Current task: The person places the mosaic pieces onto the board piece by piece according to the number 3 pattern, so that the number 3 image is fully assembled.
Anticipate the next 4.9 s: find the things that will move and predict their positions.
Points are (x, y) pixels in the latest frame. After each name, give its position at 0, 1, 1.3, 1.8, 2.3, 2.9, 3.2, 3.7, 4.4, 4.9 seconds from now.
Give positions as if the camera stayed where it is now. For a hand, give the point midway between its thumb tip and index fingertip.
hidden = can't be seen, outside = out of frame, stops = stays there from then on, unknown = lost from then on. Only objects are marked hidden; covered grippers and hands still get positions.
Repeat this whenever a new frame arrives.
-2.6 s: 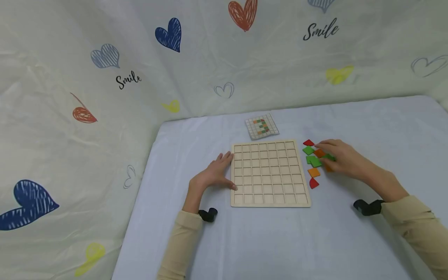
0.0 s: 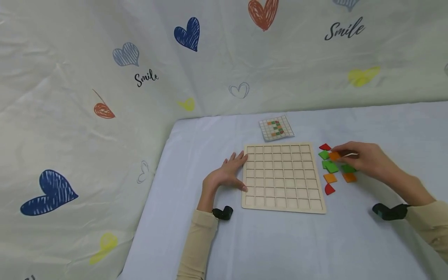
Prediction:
orange square tile: (335, 156) (308, 154) (299, 152) (285, 154) (273, 155) (269, 157) stops
right hand: (342, 157) (316, 154) (306, 153) (292, 154) (280, 155) (275, 157) (276, 157) (289, 156) (316, 156) (331, 157)

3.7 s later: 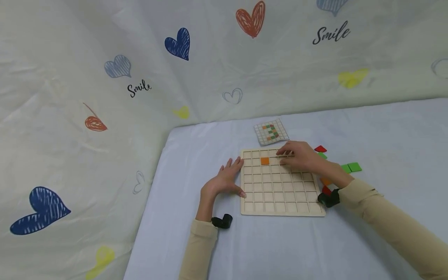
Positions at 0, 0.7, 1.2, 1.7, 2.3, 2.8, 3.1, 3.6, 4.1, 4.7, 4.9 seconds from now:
green square tile: (322, 156) (322, 156) (322, 156) (322, 157) (320, 156) (319, 155) (317, 155) (309, 155) (300, 156) (284, 158) (281, 158)
right hand: (285, 159) (312, 159) (326, 159) (326, 158) (325, 157) (326, 155) (325, 155) (317, 157) (307, 157) (291, 158) (289, 158)

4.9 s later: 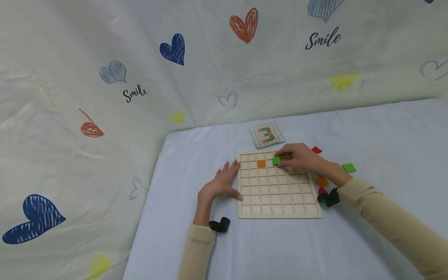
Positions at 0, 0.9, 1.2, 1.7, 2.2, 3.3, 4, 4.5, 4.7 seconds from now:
right hand: (284, 161) (276, 164) (276, 164) (280, 162) (290, 160) (317, 150) (320, 152) (316, 150) (317, 149)

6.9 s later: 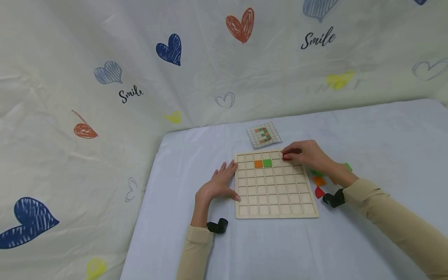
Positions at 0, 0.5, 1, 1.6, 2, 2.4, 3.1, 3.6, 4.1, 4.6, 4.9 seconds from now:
red quarter-circle tile: (286, 157) (279, 161) stops
right hand: (290, 155) (283, 158) (282, 159) (283, 158) (286, 158) (293, 157) (310, 158) (320, 161) (324, 166) (325, 170) (325, 171)

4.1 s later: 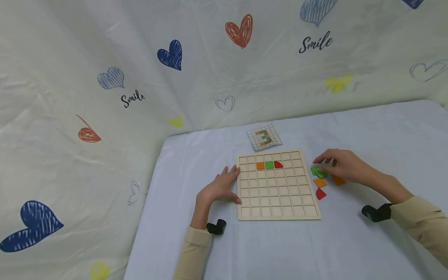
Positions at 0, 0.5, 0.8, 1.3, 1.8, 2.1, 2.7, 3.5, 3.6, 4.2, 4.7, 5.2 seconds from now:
green square tile: (321, 173) (320, 172) (320, 172) (320, 172) (321, 172) (322, 172) (317, 170) (300, 169) (297, 168) (285, 171) (281, 172) (280, 172)
right hand: (324, 168) (326, 171) (326, 172) (326, 173) (324, 175) (324, 176) (324, 171) (307, 169) (305, 169) (291, 172) (287, 173) (286, 174)

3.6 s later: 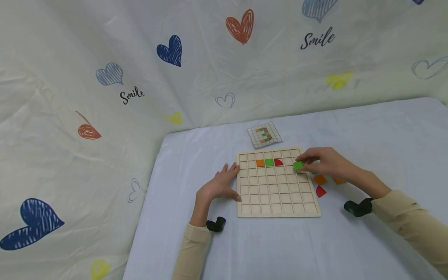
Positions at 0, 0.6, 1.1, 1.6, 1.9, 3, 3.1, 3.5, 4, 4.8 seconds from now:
green square tile: (298, 166) (285, 168) (281, 170) stops
right hand: (305, 167) (291, 169) (287, 170) (286, 171) (288, 170) (314, 173) (316, 174) (321, 178) (323, 182) (322, 177)

